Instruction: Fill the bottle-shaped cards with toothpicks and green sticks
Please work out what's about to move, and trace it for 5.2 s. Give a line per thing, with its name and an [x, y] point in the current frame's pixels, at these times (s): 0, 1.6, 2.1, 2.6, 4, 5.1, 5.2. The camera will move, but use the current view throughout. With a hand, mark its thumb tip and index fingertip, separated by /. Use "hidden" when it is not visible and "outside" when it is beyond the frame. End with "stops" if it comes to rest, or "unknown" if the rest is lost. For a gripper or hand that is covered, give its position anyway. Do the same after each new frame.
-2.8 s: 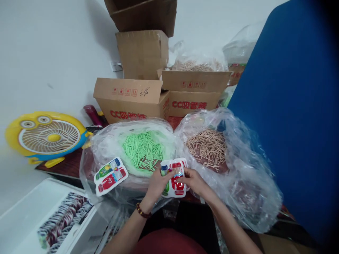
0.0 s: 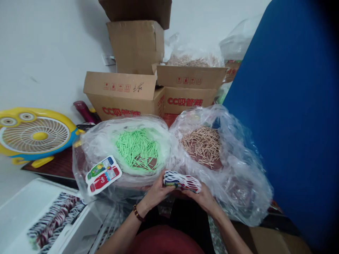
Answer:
bottle-shaped cola card: [103, 175] [103, 175] [103, 175] [103, 175] [137, 196] [143, 205] [143, 205]

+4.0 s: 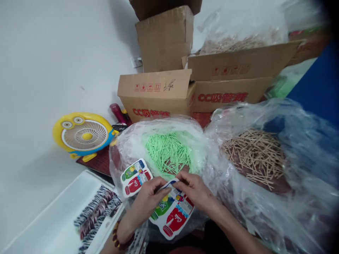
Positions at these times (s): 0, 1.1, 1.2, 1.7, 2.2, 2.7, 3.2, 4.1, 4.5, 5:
bottle-shaped cola card: [173, 210] [180, 222] [180, 223] [181, 224] [182, 225] [183, 230] [182, 228] [180, 226] [181, 226] [185, 225]
bunch of green sticks: hidden hidden hidden hidden [183, 160] [181, 168] [183, 167] [183, 164] [183, 163] [186, 168]
left hand: [170, 188]/[168, 193] [166, 202]/[163, 215] [166, 201]/[163, 214] [168, 203]/[164, 216] [169, 204]/[168, 215] [170, 206]/[168, 217] [170, 205]/[168, 215] [168, 205]/[167, 215] [170, 205]/[169, 214] [169, 197]/[169, 207]
right hand: [174, 182]/[177, 186] [182, 154]/[182, 154] [182, 154]/[181, 154] [182, 153]/[181, 155] [180, 157]/[180, 161] [179, 168]/[178, 169] [181, 167]/[180, 170] [179, 161]/[175, 162] [179, 164]/[178, 166] [189, 160]/[187, 161]

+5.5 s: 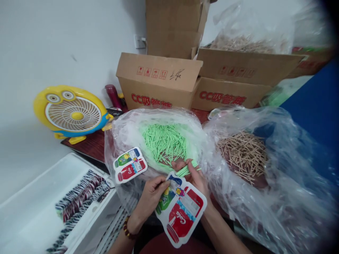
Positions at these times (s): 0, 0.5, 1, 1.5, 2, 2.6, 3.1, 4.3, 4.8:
bottle-shaped cola card: [180, 208] [178, 200] [180, 196] [185, 182] [190, 180] [196, 183] [199, 192] [204, 196] [197, 196]
bunch of green sticks: [186, 169] [176, 168] [171, 178] [175, 173] [180, 169] [186, 173] [189, 181] hidden hidden
left hand: [170, 182]/[169, 190] [169, 177]/[170, 180] [170, 174]/[171, 178] [169, 169]/[172, 170] [184, 178]/[184, 171] [194, 182]/[191, 172] [204, 185]/[197, 179] [208, 188]/[203, 191] [200, 187]/[198, 190]
right hand: [189, 163]/[183, 165] [179, 169]/[171, 159] [178, 181]/[171, 160] [187, 169]/[188, 173] [199, 169]/[196, 162] [204, 172]/[206, 174] [206, 180]/[206, 182] [243, 154]/[243, 157] [233, 152]/[237, 151]

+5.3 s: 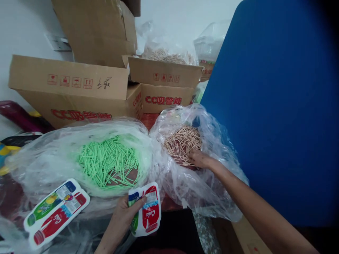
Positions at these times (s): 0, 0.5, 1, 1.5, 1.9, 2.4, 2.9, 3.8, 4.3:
bottle-shaped cola card: [145, 209] [149, 209] [153, 212] [153, 214] [156, 210] [167, 206] [160, 208] [149, 197] [145, 195]
bunch of tan toothpicks: hidden hidden [193, 161] [192, 159] [193, 160] [187, 164] [171, 173] [155, 188] [152, 185]
left hand: [148, 198]/[148, 200] [153, 198]/[151, 201] [157, 201]/[155, 205] [156, 202]/[155, 206] [159, 199]/[158, 204] [169, 195]/[171, 196] [161, 197]/[162, 197] [149, 187]/[145, 184] [145, 190]/[145, 182]

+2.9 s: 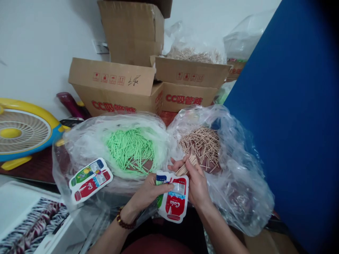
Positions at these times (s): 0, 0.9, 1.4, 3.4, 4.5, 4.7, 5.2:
bottle-shaped cola card: [172, 196] [163, 184] [159, 182] [173, 171] [168, 175] stops
bunch of tan toothpicks: [186, 167] [170, 177] [167, 174] [178, 163] hidden hidden hidden
left hand: [174, 187]/[175, 187] [164, 175]/[161, 173] [161, 177]/[160, 171] [158, 173]/[156, 158] [92, 169]/[91, 164] [90, 168]/[88, 165] [81, 164]/[83, 164]
right hand: [187, 161]/[185, 160] [168, 183]/[166, 172] [165, 183]/[164, 174] [176, 167]/[177, 166] [139, 152]/[138, 154] [137, 152]/[137, 153] [138, 149]/[135, 151]

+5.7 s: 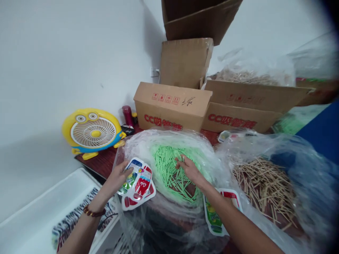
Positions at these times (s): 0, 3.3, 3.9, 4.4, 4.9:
bottle-shaped cola card: [136, 179] hidden [181, 234] [191, 231] [209, 245]
bunch of green sticks: [180, 159] [188, 173] [197, 180] [186, 189] [210, 193]
right hand: [179, 161]/[177, 162] [185, 174]/[182, 173] [197, 175]/[195, 173] [187, 195]/[185, 196] [213, 184]/[206, 181]

